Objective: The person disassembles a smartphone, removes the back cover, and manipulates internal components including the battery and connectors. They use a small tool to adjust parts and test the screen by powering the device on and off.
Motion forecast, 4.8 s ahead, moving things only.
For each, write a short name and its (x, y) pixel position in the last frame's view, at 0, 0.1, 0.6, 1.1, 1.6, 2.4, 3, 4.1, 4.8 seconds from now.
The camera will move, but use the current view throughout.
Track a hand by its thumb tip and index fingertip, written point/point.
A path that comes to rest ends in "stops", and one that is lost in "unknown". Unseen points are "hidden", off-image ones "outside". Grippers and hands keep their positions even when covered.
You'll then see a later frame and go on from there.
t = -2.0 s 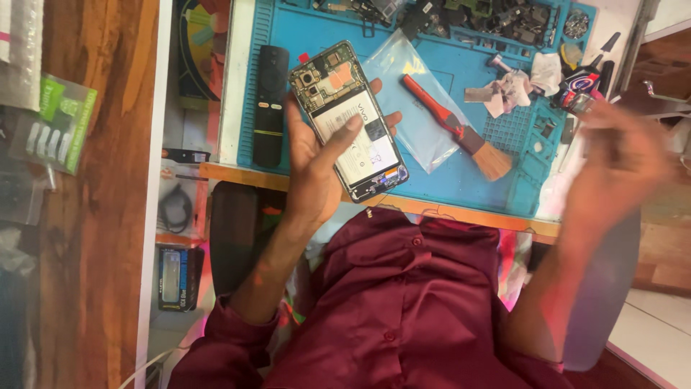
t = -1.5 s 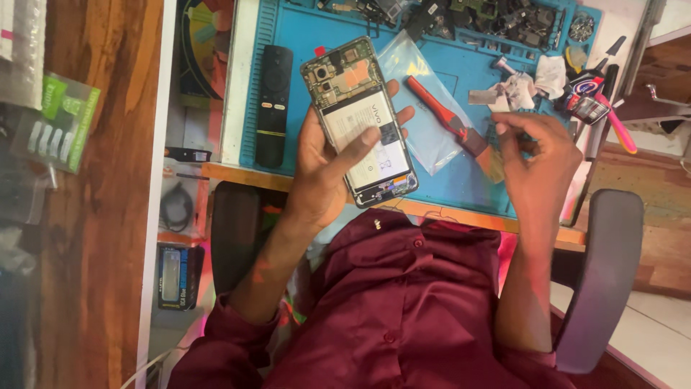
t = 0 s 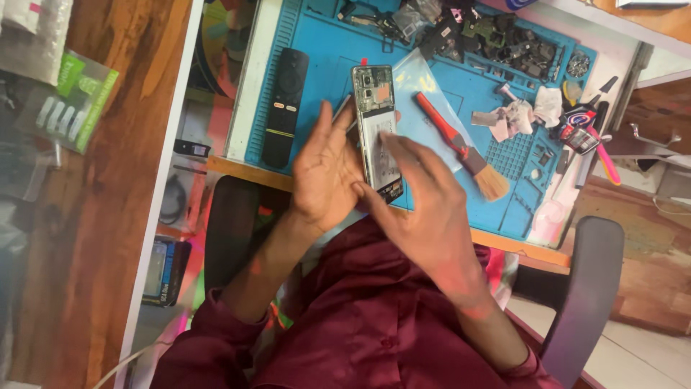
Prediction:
opened smartphone with exposed battery: (378, 134) (380, 134) (366, 143) (369, 158) (394, 150) (400, 150) (391, 159) (388, 165) (391, 169)
left hand: (321, 106)/(375, 87) (334, 109)/(374, 86) (368, 142)/(368, 88) (370, 156)/(385, 111) (367, 132)/(385, 103) (389, 156)/(378, 90) (391, 150)/(378, 95) (393, 157)/(384, 101) (401, 161)/(394, 109)
right hand: (364, 188)/(387, 136) (368, 187)/(385, 134) (376, 203)/(379, 135) (387, 187)/(379, 145) (430, 151)/(413, 121) (450, 146)/(424, 120) (430, 153)/(414, 133) (416, 173)/(410, 137) (423, 177)/(416, 143)

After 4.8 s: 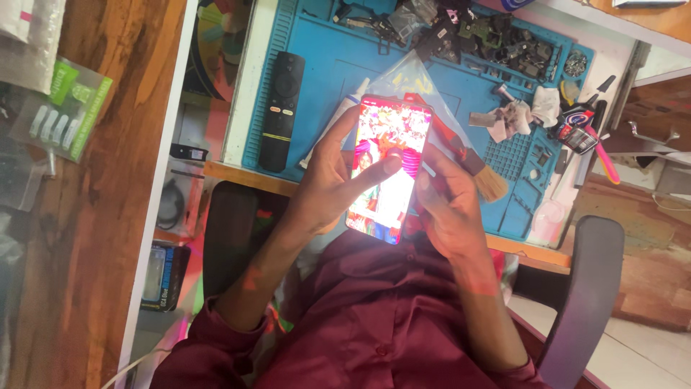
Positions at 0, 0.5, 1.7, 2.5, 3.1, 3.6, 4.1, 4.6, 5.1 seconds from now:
opened smartphone with exposed battery: (388, 170) (390, 167) (385, 164) (352, 151) (394, 102) (400, 106) (446, 145) (507, 149) (513, 146)
red-handled brush: (461, 150) (461, 150) (461, 150) (527, 146) (523, 139) stops
clear plastic bag: (430, 113) (430, 113) (430, 113) (430, 113) (430, 113) (430, 113) (422, 111) (465, 140) (438, 175)
left hand: (398, 163)/(390, 110) (401, 159)/(392, 111) (392, 155)/(383, 104) (344, 112)/(359, 97) (382, 53)/(404, 67) (377, 78)/(414, 84) (421, 98)/(436, 71) (445, 134)/(440, 110) outside
right hand: (420, 178)/(413, 144) (422, 174)/(415, 141) (424, 163)/(428, 130) (527, 148)/(543, 134) outside (455, 131)/(442, 118) (472, 168)/(453, 146) (521, 178)/(508, 150) (525, 168)/(514, 144)

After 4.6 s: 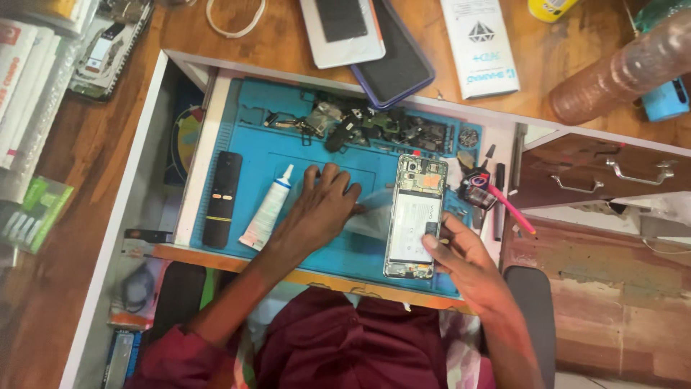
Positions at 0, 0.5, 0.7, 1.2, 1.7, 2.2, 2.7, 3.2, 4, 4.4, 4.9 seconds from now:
opened smartphone with exposed battery: (416, 216) (420, 213) (416, 211) (419, 212) (386, 213) (374, 212) stops
clear plastic bag: (378, 214) (370, 248) stops
white sleeve with diamond logo: (479, 39) (479, 39) (488, 35) (522, 85) (311, 183) (298, 193) (315, 212) (320, 218) (375, 211) (372, 199) (377, 208)
left hand: (364, 210)/(357, 191) (446, 77)/(491, 59) (461, 73)/(520, 56) (492, 144)/(598, 56) (352, 216)/(358, 127) (340, 219)/(339, 144) (359, 247)/(360, 166) (361, 255)/(373, 178) (352, 254)/(352, 177) (305, 185)/(305, 195) (295, 184)/(307, 201)
right hand: (428, 240)/(421, 216) (429, 232)/(423, 210) (425, 232)/(419, 212) (428, 229)/(422, 207) (394, 230)/(391, 212) (386, 225)/(394, 211) (398, 219)/(393, 207) (393, 221)/(391, 206) (435, 201)/(438, 191) (436, 199)/(439, 187) (442, 201)/(442, 189)

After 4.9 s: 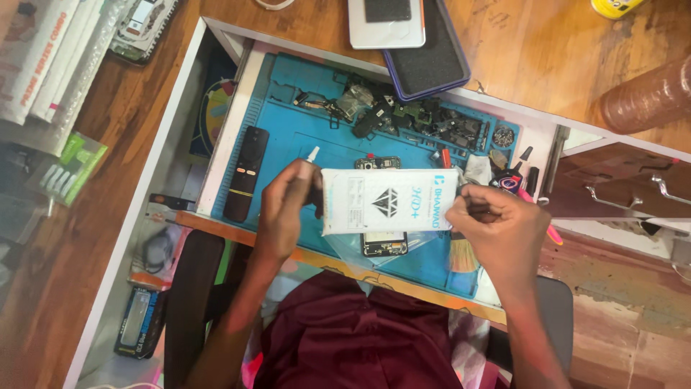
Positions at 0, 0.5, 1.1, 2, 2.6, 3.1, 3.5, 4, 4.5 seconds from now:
white sleeve with diamond logo: (389, 201) (386, 210) (354, 209) (301, 218) (312, 241) stops
grey phone back cover carrying small parts: hidden hidden (428, 198) (431, 194) (432, 187) (403, 194) (401, 199) (399, 204) (390, 211)
dark green phone case: hidden hidden (430, 198) (431, 195) (432, 188) (403, 195) (401, 200) (399, 205) (390, 212)
left hand: (310, 168)/(320, 186) (323, 181)/(316, 205) (307, 190)/(314, 189) (255, 200)/(266, 204) (297, 221)/(282, 200) (340, 191)/(353, 177) (343, 197)/(353, 180) (343, 197)/(352, 183) (335, 198)/(343, 192)
right hand: (455, 201)/(458, 189) (454, 206)/(455, 198) (444, 192)/(435, 189) (487, 180)/(471, 178) (496, 178)/(477, 179) (474, 185)/(452, 189) (470, 184)/(451, 183) (465, 185)/(458, 172) (460, 199)/(450, 188)

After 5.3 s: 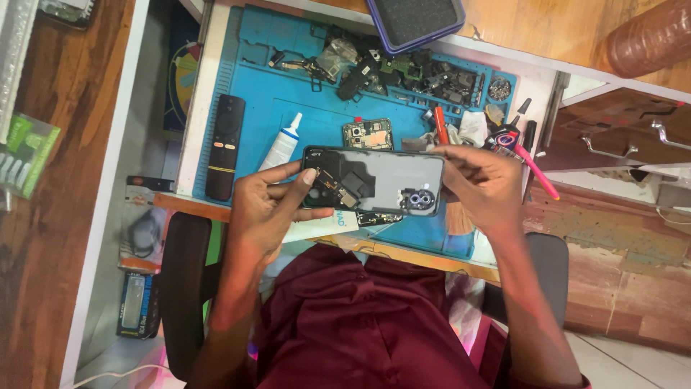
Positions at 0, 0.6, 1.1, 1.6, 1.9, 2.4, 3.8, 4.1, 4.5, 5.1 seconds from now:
grey phone back cover carrying small parts: (373, 180) (364, 168) (373, 170) (329, 176) (329, 174) (323, 168) (534, 27) (543, 23) (554, 21) (543, 9)
dark green phone case: (373, 182) (364, 170) (372, 171) (329, 178) (326, 176) (309, 177) (399, 28) outside outside (315, 63)
left hand: (310, 173)/(312, 161) (308, 168)/(307, 154) (316, 172)/(315, 156) (260, 166)/(306, 127) (255, 181)/(314, 136) (244, 175)/(290, 139) outside outside outside outside/(336, 7)
right hand: (441, 164)/(435, 147) (412, 178)/(421, 177) (410, 176)/(422, 182) (367, 204)/(367, 186) (364, 203)/(369, 186) (371, 195)/(373, 186) (554, 67)/(549, 90) (544, 59)/(539, 85) (554, 56)/(541, 80) (581, 53)/(525, 92)

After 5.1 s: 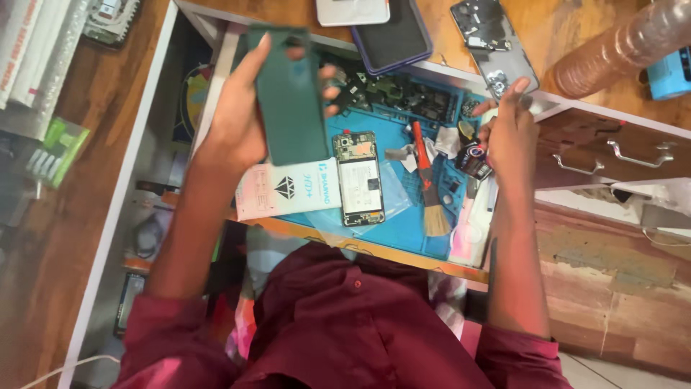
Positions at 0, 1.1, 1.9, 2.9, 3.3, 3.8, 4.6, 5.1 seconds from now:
opened smartphone with exposed battery: (360, 178) (360, 178) (353, 183) (455, 204) (413, 174) (399, 183) (404, 215) (401, 220)
clear plastic bag: (364, 200) (364, 200) (364, 200) (375, 199) (336, 144) stops
white sleeve with diamond logo: (288, 188) (288, 188) (282, 193) (354, 229) (318, 182) (348, 188) (351, 206) (358, 209)
dark green phone case: (289, 95) hidden outside hidden hidden hidden hidden hidden
right hand: (519, 85)/(482, 118) (328, 196)/(371, 168) (343, 190)/(367, 169) (449, 196)/(420, 182) (410, 201)/(400, 165) (417, 185)/(401, 167) (409, 192)/(394, 192) (407, 191)/(394, 178)

